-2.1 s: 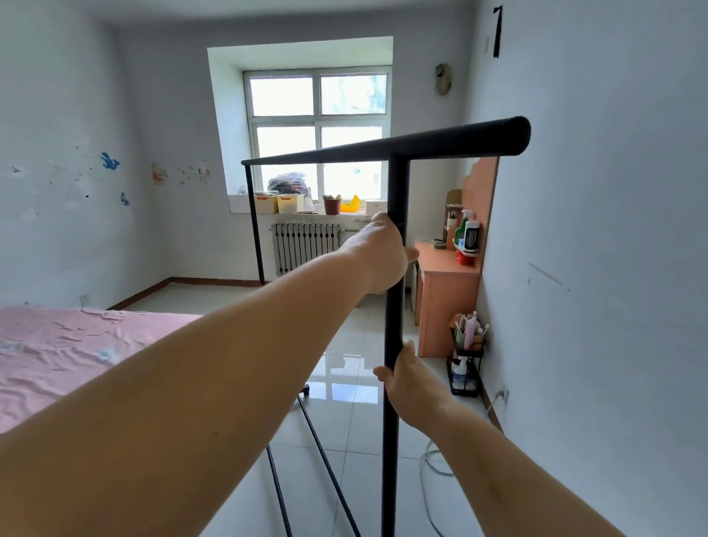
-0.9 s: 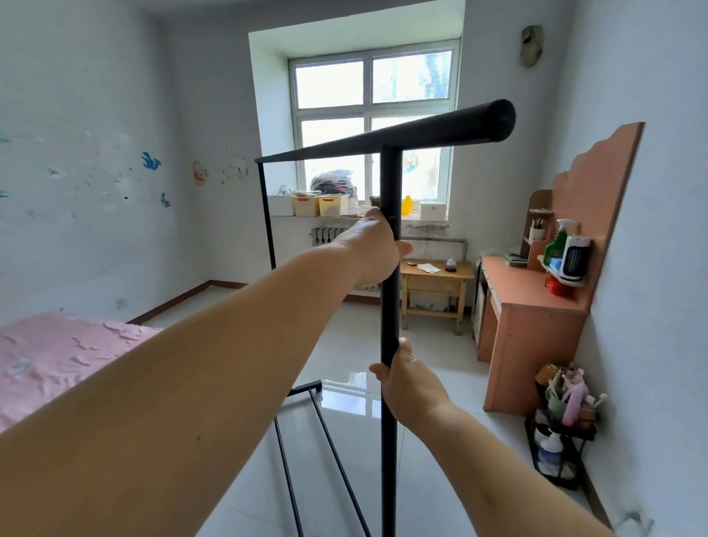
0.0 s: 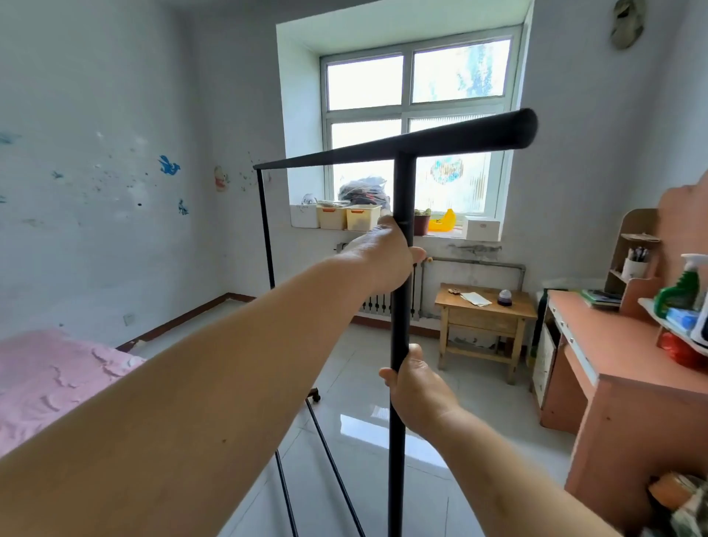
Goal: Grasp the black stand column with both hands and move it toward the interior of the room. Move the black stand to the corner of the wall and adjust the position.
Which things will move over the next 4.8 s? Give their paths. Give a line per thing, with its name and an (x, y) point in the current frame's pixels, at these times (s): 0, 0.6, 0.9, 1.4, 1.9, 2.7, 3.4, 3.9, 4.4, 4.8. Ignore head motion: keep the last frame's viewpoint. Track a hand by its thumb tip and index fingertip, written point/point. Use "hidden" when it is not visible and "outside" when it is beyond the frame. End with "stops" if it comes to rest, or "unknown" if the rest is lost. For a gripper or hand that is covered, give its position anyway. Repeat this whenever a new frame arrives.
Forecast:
black metal clothes rack: (399, 316) (389, 254) (384, 240) (376, 225) (368, 216) (350, 207) (328, 202) (312, 200) (297, 198) (285, 198)
left hand: (421, 244)/(394, 225) (401, 211)/(382, 202) (394, 203)/(381, 199) (383, 197)/(370, 191) (373, 191)/(364, 189) (353, 186)/(346, 186) (329, 184)/(325, 184) (313, 183)/(308, 184) (297, 183)/(293, 183) (285, 182)/(281, 183)
right hand: (385, 362)/(401, 355) (381, 283)/(388, 279) (378, 263)/(384, 260) (372, 243)/(375, 242) (365, 231)/(367, 230) (348, 217)/(348, 219) (326, 212)/(327, 213) (311, 210)/(311, 209) (296, 208)/(295, 208) (284, 207)/(284, 204)

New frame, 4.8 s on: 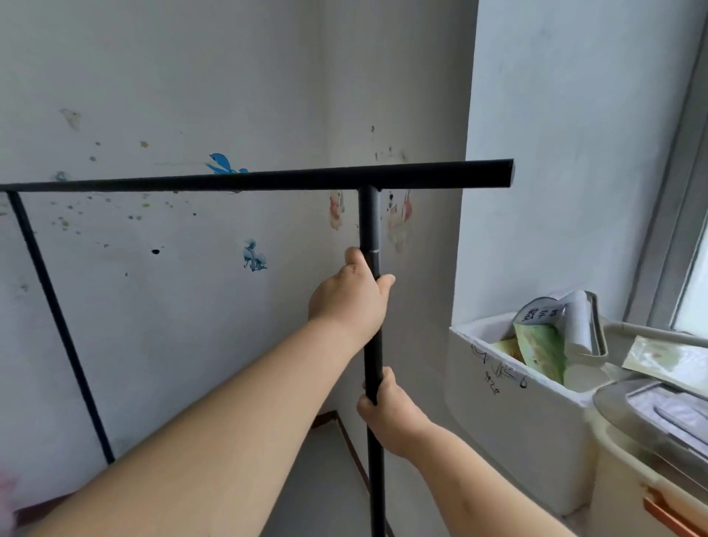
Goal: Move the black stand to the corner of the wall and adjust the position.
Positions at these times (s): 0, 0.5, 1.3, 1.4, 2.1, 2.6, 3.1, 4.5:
black metal clothes rack: (373, 354) (400, 321) (410, 310) (407, 310) (410, 314) (411, 307) (410, 297) (369, 261)
left hand: (387, 266)/(359, 267) (416, 250)/(391, 244) (410, 239)/(394, 247) (369, 205)/(368, 217) (326, 163)/(340, 175) (329, 160)/(334, 172) (335, 164)/(334, 173) (344, 195)/(349, 202)
right hand: (362, 393)/(369, 376) (392, 354)/(396, 350) (403, 363)/(405, 360) (401, 366)/(402, 361) (399, 380)/(404, 378) (401, 377)/(412, 373) (397, 362)/(403, 363) (371, 315)/(357, 307)

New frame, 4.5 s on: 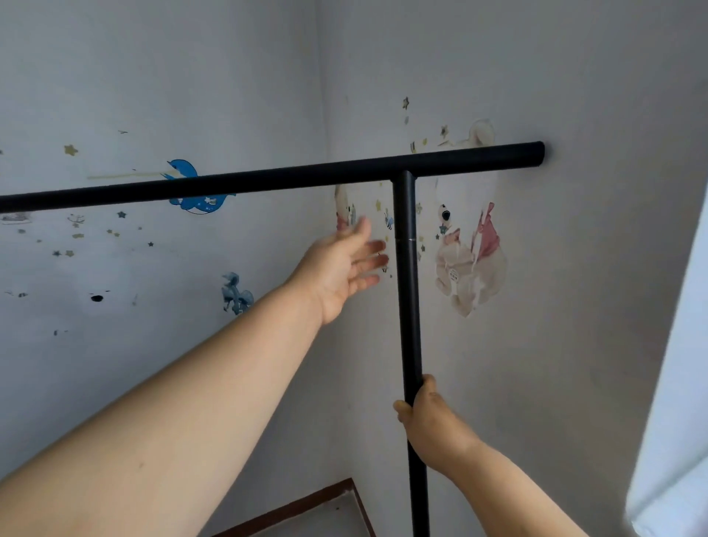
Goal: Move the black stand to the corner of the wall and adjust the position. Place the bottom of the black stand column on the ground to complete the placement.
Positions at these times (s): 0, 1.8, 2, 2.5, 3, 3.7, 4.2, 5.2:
black metal clothes rack: (409, 327) (472, 408) (456, 388) (401, 351) (376, 315) (336, 291) (321, 283) (313, 274)
left hand: (371, 221)/(377, 231) (188, 192)/(141, 193) (193, 196)/(154, 190) (183, 231)/(162, 185) (220, 268)/(193, 215) (253, 284)/(244, 257) (241, 291)/(236, 269) (228, 280)/(223, 264)
right hand: (423, 435)/(395, 411) (469, 448)/(475, 446) (431, 463)/(453, 442) (400, 428)/(410, 411) (360, 379)/(375, 367) (329, 344)/(337, 332) (316, 326)/(322, 315) (305, 313)/(314, 302)

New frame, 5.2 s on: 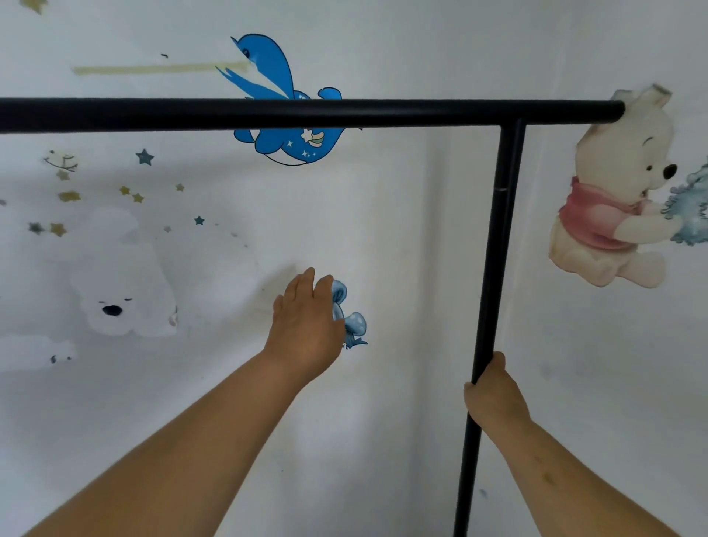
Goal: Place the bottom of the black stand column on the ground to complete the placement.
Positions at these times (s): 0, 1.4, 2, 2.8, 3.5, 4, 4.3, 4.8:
black metal clothes rack: (490, 301) (510, 328) (507, 354) outside outside outside outside outside
left hand: (337, 313)/(329, 276) (325, 389)/(300, 339) (293, 435)/(266, 384) outside outside outside outside outside
right hand: (473, 384)/(486, 359) (497, 401)/(507, 388) (482, 440)/(508, 419) outside outside outside outside outside

